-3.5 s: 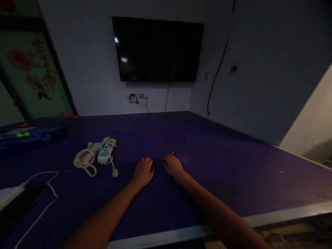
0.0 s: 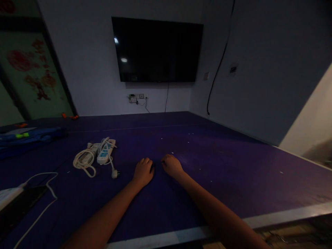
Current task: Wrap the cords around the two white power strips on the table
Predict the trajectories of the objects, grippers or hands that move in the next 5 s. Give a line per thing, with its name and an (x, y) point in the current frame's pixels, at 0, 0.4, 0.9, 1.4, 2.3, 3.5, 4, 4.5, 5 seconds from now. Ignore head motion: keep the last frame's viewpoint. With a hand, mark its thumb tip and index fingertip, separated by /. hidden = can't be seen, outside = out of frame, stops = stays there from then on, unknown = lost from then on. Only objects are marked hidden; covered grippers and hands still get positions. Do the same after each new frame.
left hand: (153, 168)/(153, 168) (153, 168)/(153, 168) (153, 168)/(153, 168) (153, 169)/(153, 168) (153, 168)/(152, 168) (153, 168)/(153, 168) (153, 168)/(153, 168) (153, 169)/(153, 168) (157, 167)/(151, 159)
right hand: (163, 163)/(161, 163) (163, 163)/(161, 163) (163, 163)/(161, 163) (163, 163)/(161, 163) (163, 163)/(161, 163) (163, 163)/(161, 163) (164, 163)/(161, 163) (163, 163)/(161, 163) (171, 155)/(174, 150)

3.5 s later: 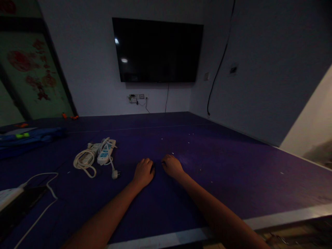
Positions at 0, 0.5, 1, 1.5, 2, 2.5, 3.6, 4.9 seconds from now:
left hand: (153, 169)/(153, 168) (153, 169)/(153, 168) (153, 169)/(153, 168) (157, 168)/(151, 159) unknown
right hand: (163, 164)/(161, 164) (164, 164)/(161, 163) (164, 164)/(161, 163) (171, 156)/(174, 150) stops

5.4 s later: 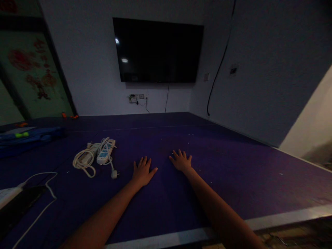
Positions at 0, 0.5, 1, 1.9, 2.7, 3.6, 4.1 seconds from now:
white power strip with blue sockets and cord: (106, 151) (106, 151) (106, 151) (149, 149) (162, 155) (162, 161) (164, 161)
left hand: (157, 168)/(151, 160) (117, 152)/(105, 146) (113, 156)/(101, 153) (147, 158)/(140, 148) (162, 168)/(159, 158) (142, 163)/(138, 155) (133, 156)/(135, 150)
right hand: (169, 157)/(173, 151) (171, 148)/(174, 156) (166, 152)/(170, 161) (156, 157)/(160, 167) (164, 156)/(160, 157) (164, 158)/(166, 164) (168, 152)/(169, 154)

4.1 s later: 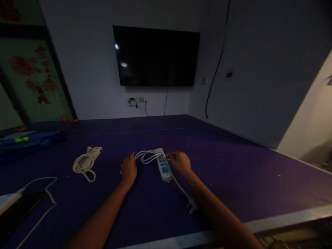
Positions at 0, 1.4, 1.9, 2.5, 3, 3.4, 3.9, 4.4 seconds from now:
left hand: (133, 160)/(135, 153) (144, 163)/(148, 155) (147, 165)/(151, 157) (145, 162)/(149, 157) (151, 165)/(152, 165) (151, 164)/(154, 164) (141, 155)/(149, 159) (141, 156)/(144, 155)
right hand: (168, 155)/(169, 157) (165, 154)/(166, 148) (167, 153)/(168, 147) (165, 154)/(167, 147) (157, 166)/(148, 159) (152, 174)/(142, 169) (147, 185)/(144, 184) (151, 175)/(148, 169)

